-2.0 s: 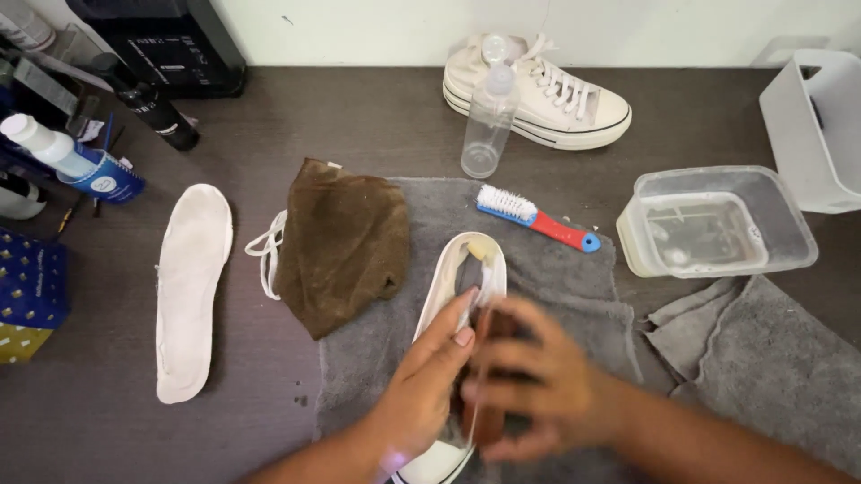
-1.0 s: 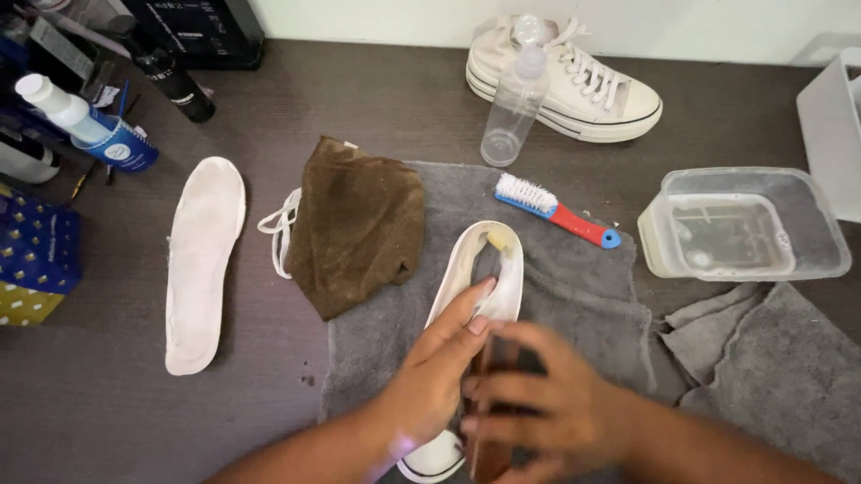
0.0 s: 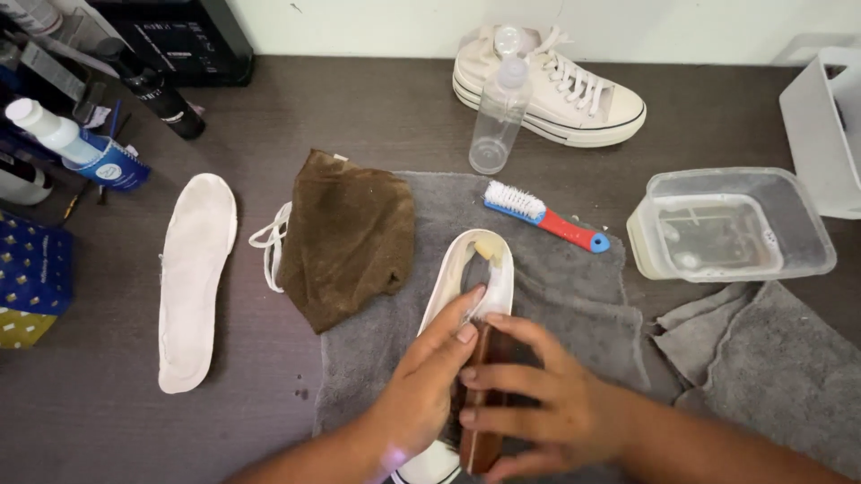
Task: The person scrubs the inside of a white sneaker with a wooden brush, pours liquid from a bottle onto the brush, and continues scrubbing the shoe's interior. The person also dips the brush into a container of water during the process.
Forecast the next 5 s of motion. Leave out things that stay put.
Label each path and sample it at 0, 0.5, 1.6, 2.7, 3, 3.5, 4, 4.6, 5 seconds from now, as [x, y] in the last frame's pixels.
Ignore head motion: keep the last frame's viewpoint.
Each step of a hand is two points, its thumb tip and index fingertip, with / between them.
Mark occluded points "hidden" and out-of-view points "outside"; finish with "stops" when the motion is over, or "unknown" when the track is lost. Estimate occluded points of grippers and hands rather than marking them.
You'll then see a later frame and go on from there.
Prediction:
wooden shoe brush: [482, 394] [518, 283] [480, 375] [482, 379] [488, 371] [518, 285] [486, 375] [489, 362] [486, 378]
right hand: [489, 478]/[467, 420] [489, 342]/[512, 271] [468, 450]/[461, 390] [479, 431]/[468, 377] [479, 448]/[471, 385] [491, 337]/[509, 269] [479, 453]/[467, 391] [473, 437]/[464, 384] [480, 456]/[466, 391]

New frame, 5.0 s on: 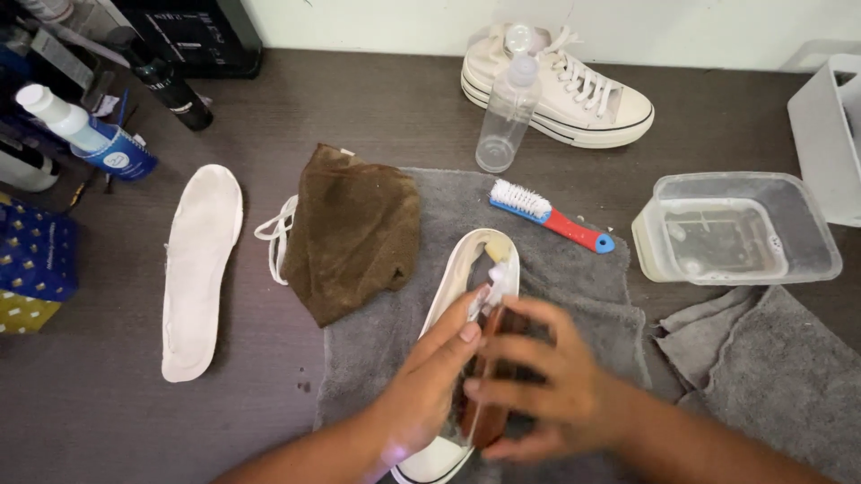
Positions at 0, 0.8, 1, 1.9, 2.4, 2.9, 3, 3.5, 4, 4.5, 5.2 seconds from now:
wooden shoe brush: [491, 376] [523, 298] [495, 368] [498, 362] [513, 320] [489, 373] [488, 382] [520, 308] [496, 355] [513, 302] [496, 346]
right hand: [483, 454]/[471, 390] [488, 367]/[491, 314] [489, 450]/[467, 386] [480, 440]/[469, 387] [490, 375]/[493, 321] [481, 449]/[473, 420] [482, 469]/[473, 413] [491, 368]/[509, 304] [477, 429]/[478, 380] [494, 372]/[500, 308] [483, 418]/[475, 367]

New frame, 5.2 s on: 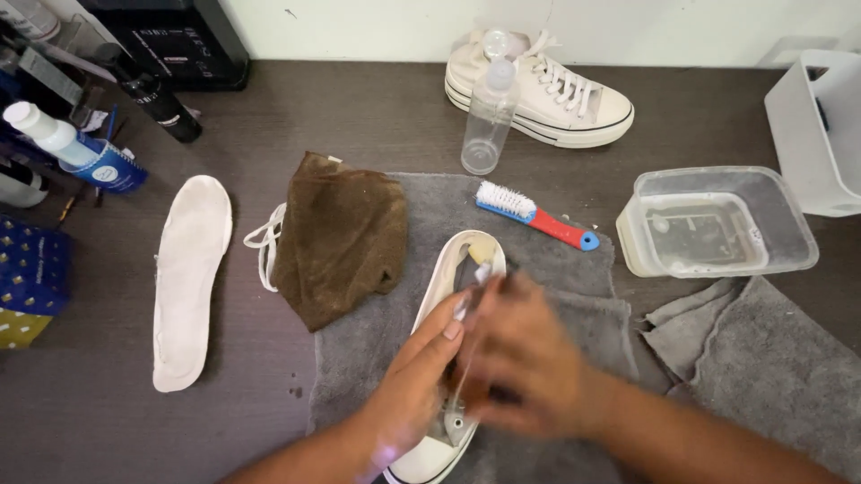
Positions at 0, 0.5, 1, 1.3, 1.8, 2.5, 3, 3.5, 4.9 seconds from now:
wooden shoe brush: [482, 346] [506, 287] [479, 374] [480, 360] [504, 307] [508, 299] [472, 377] [492, 341] [475, 403]
right hand: [471, 416]/[462, 367] [487, 335]/[497, 285] [472, 448]/[461, 393] [467, 420]/[464, 391] [481, 368]/[488, 304] [476, 360]/[491, 295] [457, 459]/[452, 400] [462, 402]/[466, 357] outside/[453, 435]

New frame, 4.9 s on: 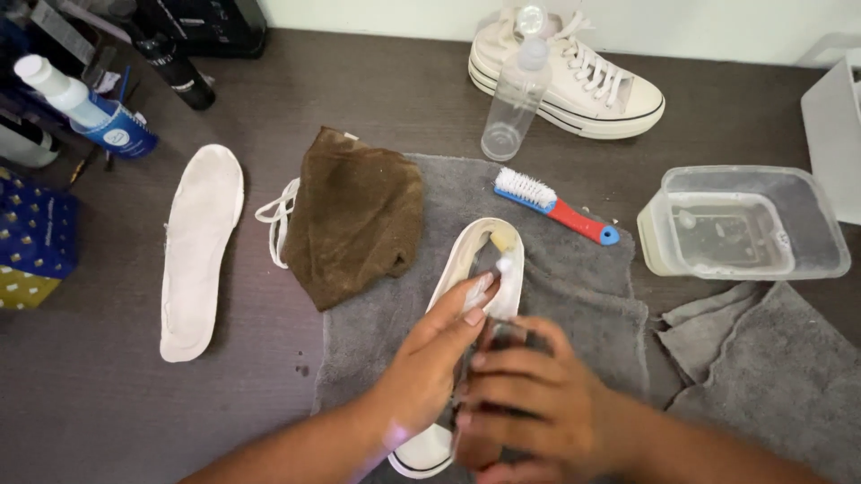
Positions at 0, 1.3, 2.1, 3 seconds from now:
wooden shoe brush: [487, 395] [488, 356] [521, 277] [511, 309]
right hand: [479, 481]/[463, 427] [468, 431]/[471, 388] [487, 328]/[514, 274] [495, 383]/[498, 330]

